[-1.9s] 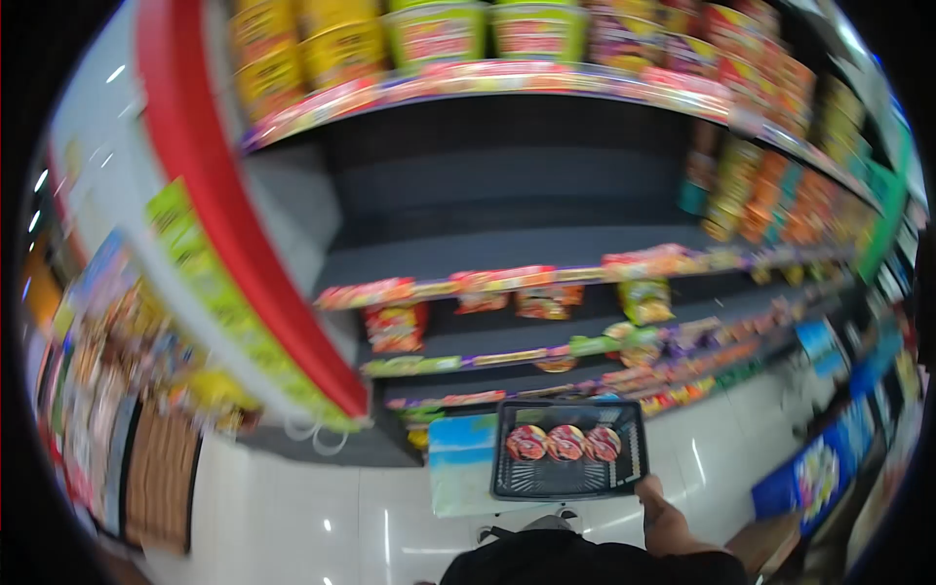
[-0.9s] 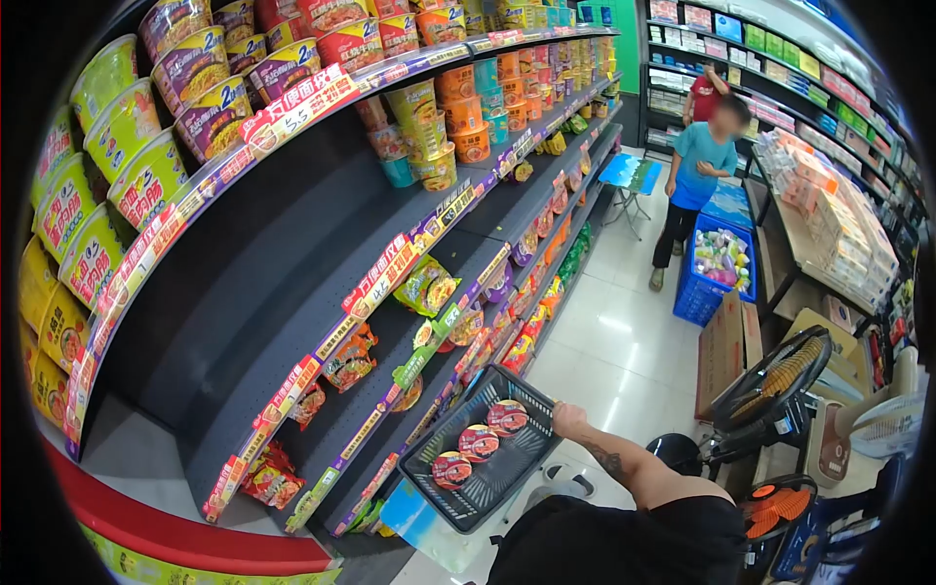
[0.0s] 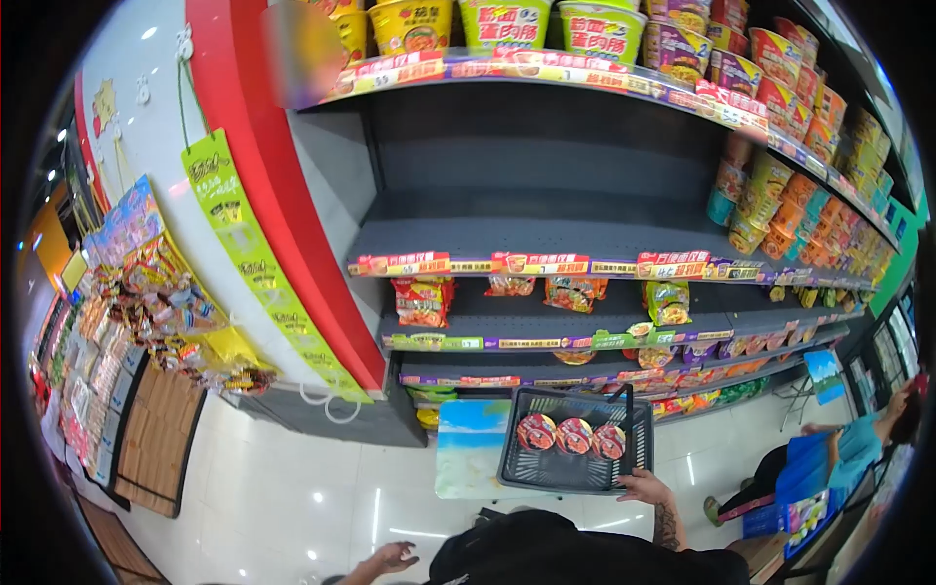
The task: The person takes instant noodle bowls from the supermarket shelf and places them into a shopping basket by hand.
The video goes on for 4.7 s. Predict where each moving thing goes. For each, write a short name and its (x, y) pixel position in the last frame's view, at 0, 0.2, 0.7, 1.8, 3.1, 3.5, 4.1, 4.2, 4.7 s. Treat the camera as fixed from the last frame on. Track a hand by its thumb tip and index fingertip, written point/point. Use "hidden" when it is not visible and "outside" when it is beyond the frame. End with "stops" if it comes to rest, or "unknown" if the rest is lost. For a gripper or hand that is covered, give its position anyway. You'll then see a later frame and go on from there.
black shopping basket: (576, 442) (576, 442) (576, 442) (576, 447) (560, 455) (572, 441) stops
left hand: (420, 562)/(415, 546) (422, 579)/(428, 548) outside/(434, 563) (448, 548)/(448, 552) (561, 552)/(567, 534) (578, 496)/(578, 476) (590, 480)/(588, 462) (639, 431)/(639, 414) (768, 245)/(741, 203)
right hand: (622, 479)/(626, 477) (621, 479)/(628, 480) (619, 478)/(624, 480) (624, 476)/(629, 478) (642, 479)/(652, 468) (655, 455)/(658, 442) (670, 456)/(664, 455) (674, 451)/(669, 451) (763, 358)/(761, 349)

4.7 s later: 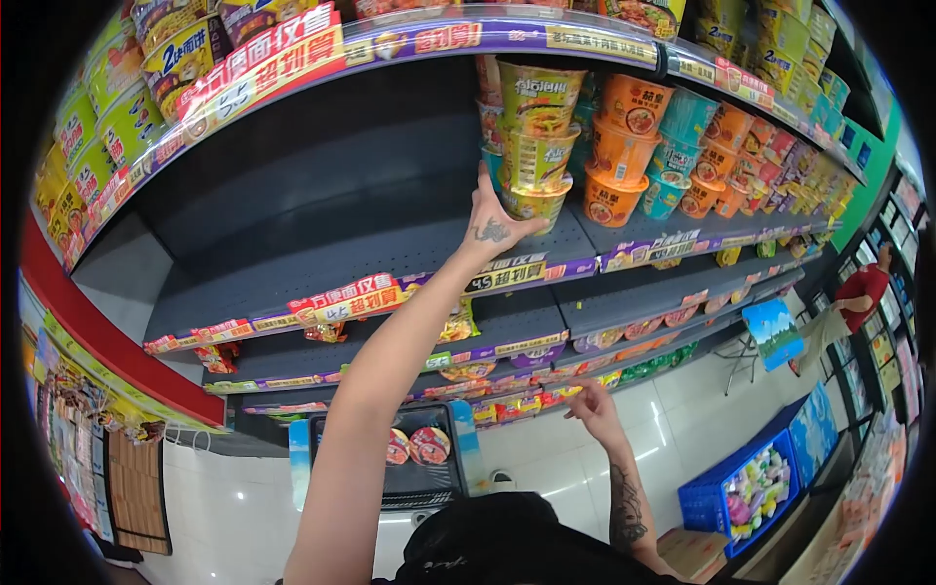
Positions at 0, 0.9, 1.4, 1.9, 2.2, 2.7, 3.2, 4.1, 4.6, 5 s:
green noodle bowl: (540, 97) (595, 132) (682, 293) (409, 499) (374, 436) (377, 480) (378, 481) (364, 472) stops
green noodle bowl: (537, 156) (549, 176) (601, 291) (390, 493) (341, 505) (296, 544) (326, 526) (408, 469) (417, 480) (414, 479)
green noodle bowl: (534, 205) (525, 208) (549, 293) (395, 492) (365, 507) (331, 523) (324, 503) (312, 462) (336, 445) (339, 444)
left hand: (544, 223)/(478, 164) (539, 233)/(511, 155) (544, 352)/(514, 257) (393, 517)/(358, 475) (331, 529)/(327, 513) (339, 547)/(333, 542) (345, 547)/(354, 539) (333, 482)/(296, 464) (356, 462)/(322, 445) (358, 467)/(326, 457)
right hand: (570, 400)/(568, 385) (595, 190)/(653, 142) (682, 388)/(792, 327) (438, 487)/(451, 456) (383, 436)/(386, 427) (378, 474)/(384, 473) (382, 476)/(394, 476) (417, 465)/(427, 466) (423, 480)/(433, 477) (422, 478)/(434, 475)

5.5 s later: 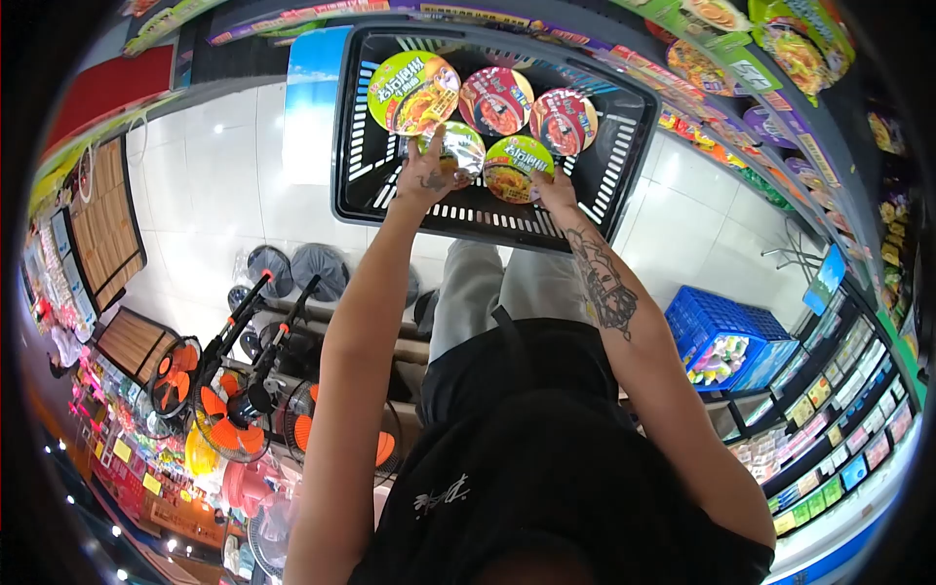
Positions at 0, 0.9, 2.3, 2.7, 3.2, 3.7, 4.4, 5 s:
orange and white noodle bowl: hidden hidden hidden hidden (866, 468) (644, 191) (494, 103) (500, 101)
yellow-lidded noodle bowl: hidden hidden hidden hidden (858, 353) (474, 285) (451, 287) (598, 236)
blue and white noodle bowl: hidden hidden hidden hidden (859, 366) hidden hidden (509, 245)
right hand: (531, 171)/(548, 171) (677, 262)/(674, 256) unknown

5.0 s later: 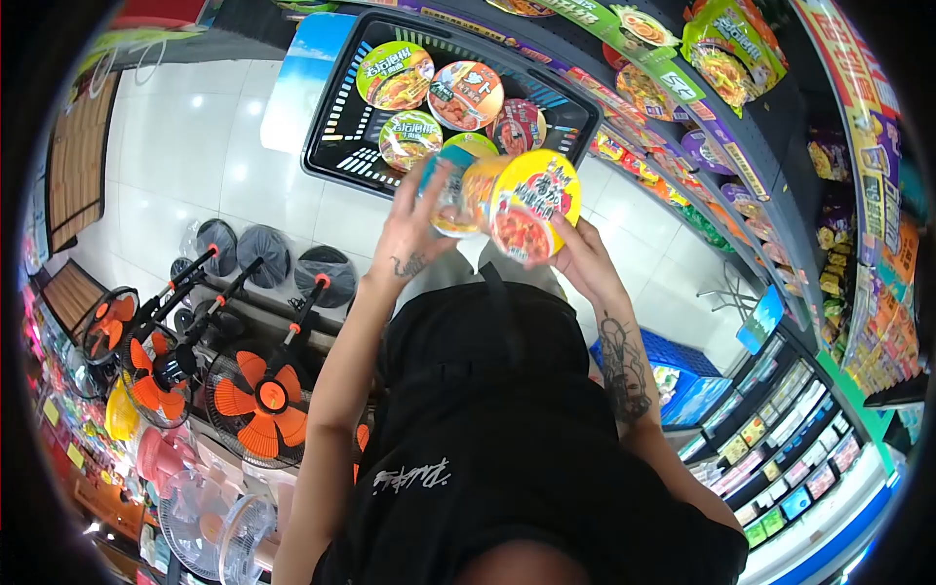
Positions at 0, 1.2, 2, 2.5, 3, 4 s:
yellow-lidded noodle bowl: (529, 205) (537, 123) stops
blue and white noodle bowl: (450, 190) (371, 138) stops
orange noodle bowl: (900, 256) (900, 256) (900, 256) (900, 256) (900, 256) (906, 280)
left hand: (456, 235)/(443, 163) (379, 177)/(354, 138) (384, 152)/(384, 123) (609, 236)/(635, 220) unknown
right hand: (557, 212)/(535, 207) (390, 145)/(392, 140) (521, 213)/(508, 208) (658, 301)/(649, 291) (784, 346)/(781, 334) unknown

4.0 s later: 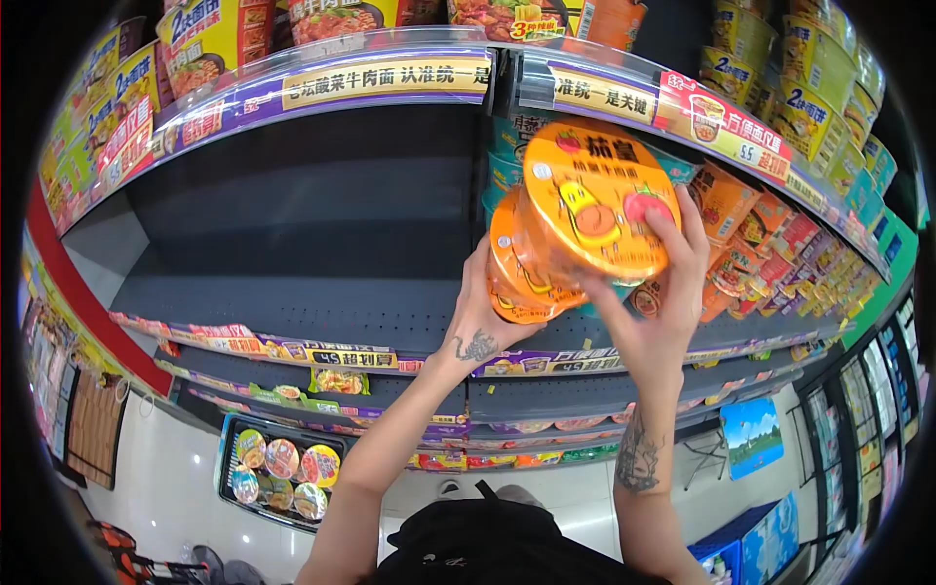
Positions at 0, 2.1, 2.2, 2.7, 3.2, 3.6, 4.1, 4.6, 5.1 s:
orange noodle bowl: (597, 202) (280, 496) stops
orange noodle bowl: (538, 252) outside outside (288, 534) (302, 491) (314, 505) stops
orange noodle bowl: (519, 292) outside (300, 580) (274, 552) (255, 542) (252, 558) (261, 538) (259, 478) (242, 442)
left hand: (545, 323)/(492, 234) outside outside (290, 558)/(259, 537) (272, 547)/(237, 543) (270, 561)/(239, 561) (278, 548)/(242, 540) (231, 470)/(259, 471) (227, 471)/(239, 466)
right hand: (585, 278)/(651, 209) (283, 497)/(289, 493) (283, 496)/(290, 492) (288, 506)/(295, 517) (298, 488)/(306, 487) (308, 501)/(316, 500) (316, 496)/(318, 488) (338, 501)/(339, 498) (378, 495)/(378, 494)

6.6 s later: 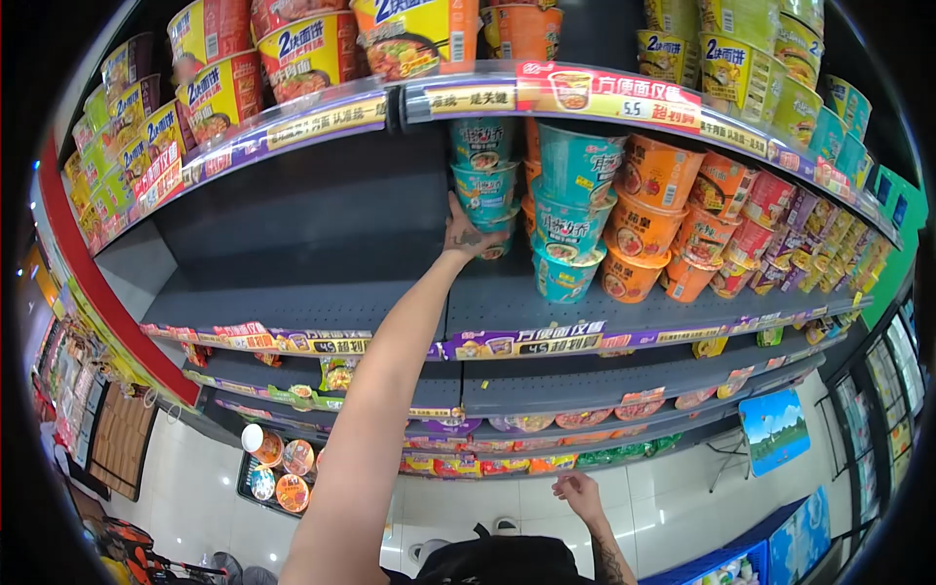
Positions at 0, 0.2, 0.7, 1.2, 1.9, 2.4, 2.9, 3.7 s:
teal noodle bowl: (481, 143) (481, 139) (476, 160) (541, 231) (337, 433) (304, 482) (285, 452) (271, 446)
teal noodle bowl: (486, 190) (486, 189) (477, 219) (462, 276) (316, 512) (238, 559) (240, 559) (301, 469)
teal noodle bowl: (493, 234) (492, 233) (481, 271) (447, 312) (289, 495) (255, 537) (262, 541) (282, 508)
left hand: (504, 238)/(447, 193) (505, 235)/(456, 193) (488, 280)/(453, 225) (478, 333)/(439, 252) (343, 524)/(328, 506) (265, 554)/(261, 548) (244, 564)/(251, 551) (293, 528)/(267, 501)
right hand: (561, 482)/(558, 479) (554, 474)/(551, 471) (514, 363)/(541, 314) (470, 325)/(513, 270) (365, 452)/(346, 424) (305, 464)/(303, 481) (290, 439)/(301, 460) (302, 458)/(312, 467)

